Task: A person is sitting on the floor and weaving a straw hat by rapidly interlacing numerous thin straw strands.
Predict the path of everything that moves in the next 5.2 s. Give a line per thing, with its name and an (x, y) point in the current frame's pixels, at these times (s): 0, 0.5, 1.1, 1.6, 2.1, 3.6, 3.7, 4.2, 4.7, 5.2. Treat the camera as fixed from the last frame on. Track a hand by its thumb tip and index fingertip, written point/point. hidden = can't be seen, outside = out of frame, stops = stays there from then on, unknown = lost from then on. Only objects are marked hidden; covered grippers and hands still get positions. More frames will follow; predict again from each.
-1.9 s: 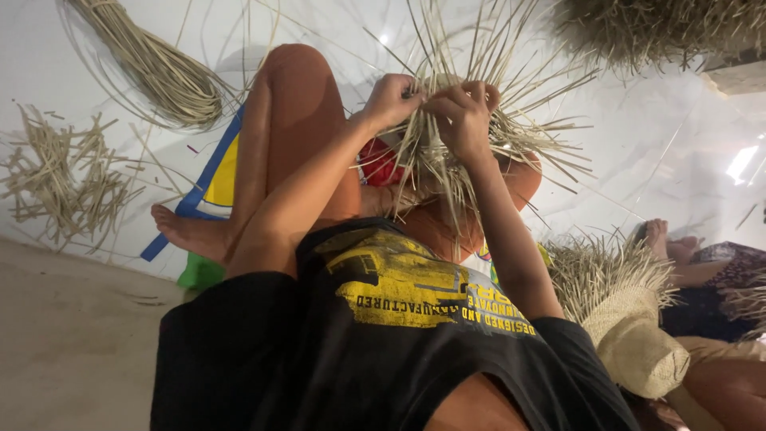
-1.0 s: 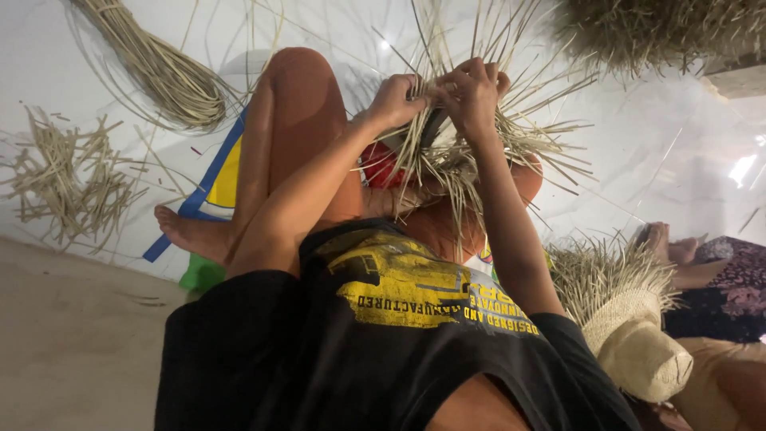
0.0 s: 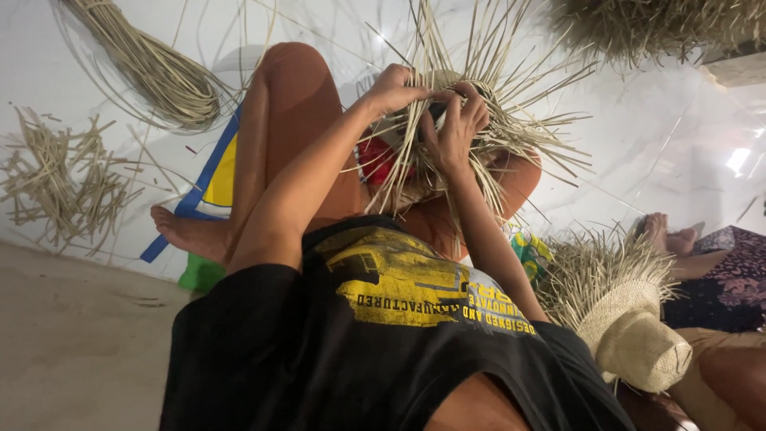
partly woven straw hat: (457, 125) (454, 123) (455, 126) (452, 126) (453, 126) (452, 131) (453, 136) (457, 131) (473, 131) (470, 129)
left hand: (432, 91)/(409, 94) (430, 91)/(408, 90) (428, 92)/(412, 96) (421, 97)/(420, 96) (429, 93)/(425, 92) (427, 107)/(421, 105) (427, 107)/(422, 102) (430, 98)/(406, 106) (403, 83)/(380, 91) (415, 109)/(409, 105)
right hand: (424, 112)/(438, 96) (457, 85)/(458, 86) (433, 94)/(436, 98) (435, 70)/(442, 72) (455, 83)/(458, 86) (445, 70)/(458, 82) (439, 80)/(447, 90) (441, 86)/(444, 92) (360, 118)/(360, 114) (456, 115)/(448, 92)

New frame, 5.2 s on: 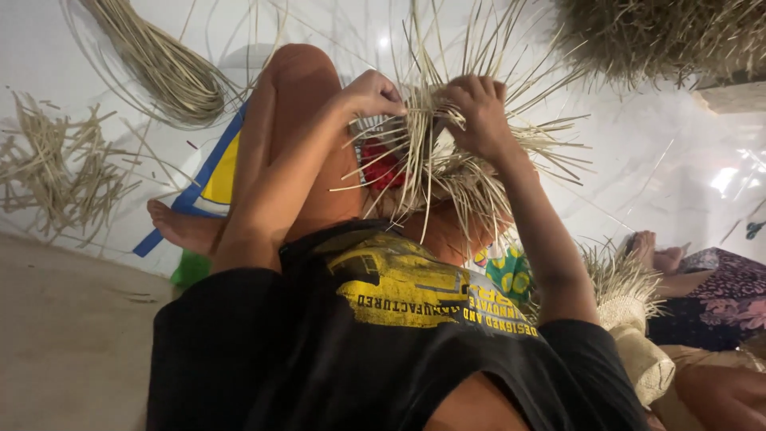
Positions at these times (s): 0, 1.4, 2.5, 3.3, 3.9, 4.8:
left hand: (402, 113)/(397, 110) (405, 105)/(403, 108) (410, 105)/(404, 111) (414, 101)/(407, 108) (415, 104)/(415, 102) (426, 103)/(414, 110)
right hand: (440, 119)/(433, 97) (407, 97)/(408, 98) (415, 101)/(413, 105) (421, 101)/(417, 103) (430, 100)/(426, 110) (426, 90)/(427, 97)

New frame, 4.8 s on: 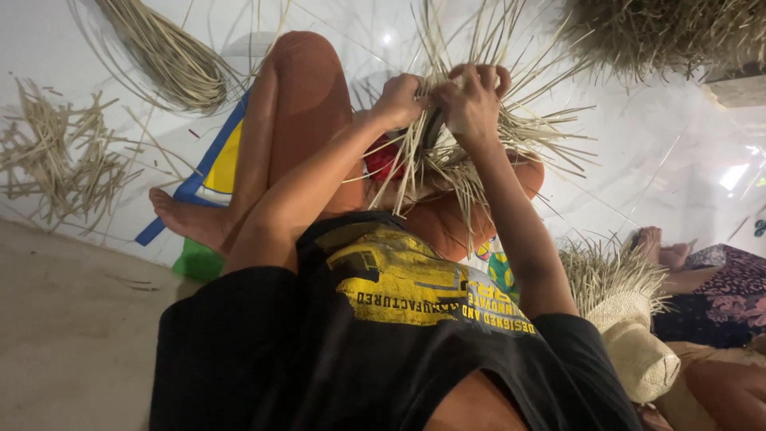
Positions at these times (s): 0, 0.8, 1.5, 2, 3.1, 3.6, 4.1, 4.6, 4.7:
left hand: (436, 98)/(424, 105) (443, 97)/(421, 102) (430, 97)/(416, 87) (432, 105)/(423, 101) (432, 101)/(420, 101) (402, 88)/(390, 93) (402, 102)/(400, 96) stops
right hand: (437, 84)/(438, 92) (442, 78)/(444, 88) (436, 103)/(445, 110) (450, 100)/(439, 92) (445, 93)/(447, 99) (340, 100)/(330, 86) (452, 109)/(445, 74) (409, 82)/(412, 78) (404, 95)/(407, 86)

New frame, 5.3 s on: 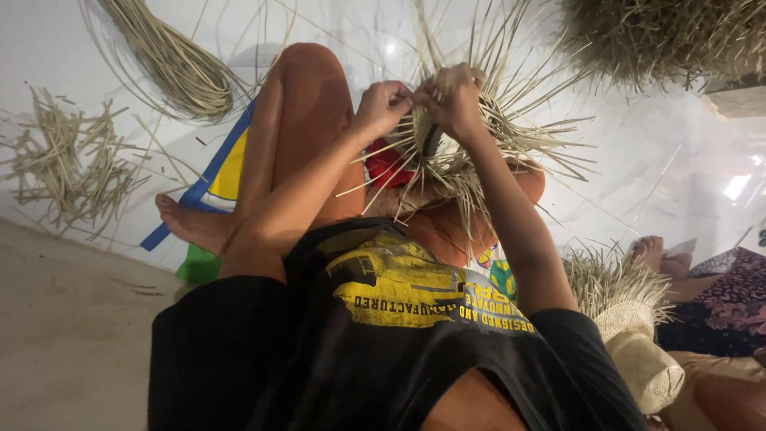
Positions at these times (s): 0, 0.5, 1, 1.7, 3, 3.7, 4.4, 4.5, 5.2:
left hand: (411, 103)/(412, 104) (411, 109)/(416, 107) (415, 107)/(415, 110) (418, 106)/(416, 108) (431, 106)/(424, 105) (428, 108)/(427, 104) stops
right hand: (417, 95)/(422, 96) (424, 97)/(424, 100) (416, 93)/(423, 91) (420, 93)/(432, 91) (429, 103)/(436, 106) (430, 114)/(435, 107) (442, 93)/(444, 99) (446, 82)/(446, 92) (423, 112)/(431, 122)

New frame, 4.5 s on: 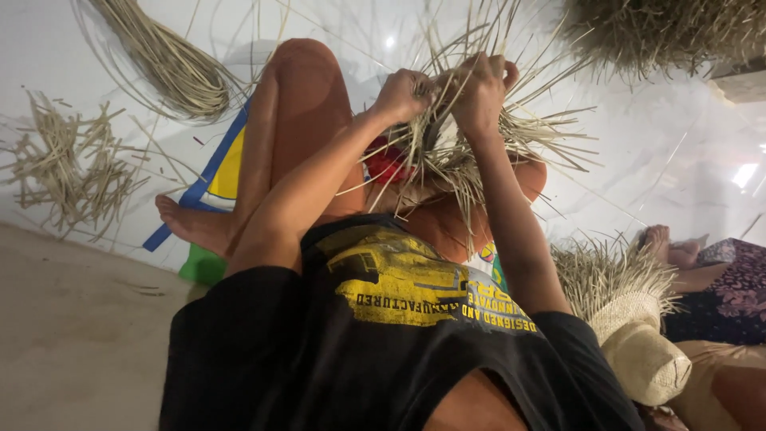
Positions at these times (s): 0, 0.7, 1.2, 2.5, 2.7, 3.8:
left hand: (431, 100)/(433, 96) (429, 99)/(429, 98) (442, 78)/(418, 94) (446, 107)/(433, 84) (447, 104)/(434, 102) outside
right hand: (451, 71)/(450, 82) (427, 103)/(436, 113) (388, 168)/(380, 158) unknown

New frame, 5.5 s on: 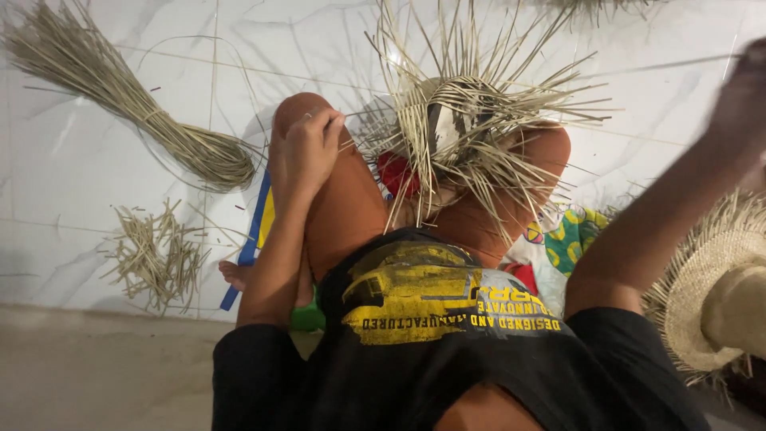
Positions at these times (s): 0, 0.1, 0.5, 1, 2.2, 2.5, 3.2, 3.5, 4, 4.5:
single long straw strand: (577, 79) (586, 85) (523, 86) (460, 87) (371, 106) (394, 109) hidden hidden hidden hidden
left hand: (341, 121)/(341, 120) (345, 123)/(344, 128) (497, 145)/(503, 131) (378, 105)/(374, 108) (333, 109)/(325, 100) (378, 116)/(379, 111) (390, 117)/(390, 113) stops
right hand: outside outside (530, 42)/(528, 18) (548, 65)/(541, 66) (411, 105)/(416, 109) (409, 109)/(414, 112) (436, 86)/(445, 92) (429, 113)/(432, 122) (400, 114)/(398, 106) (392, 101)/(403, 99)

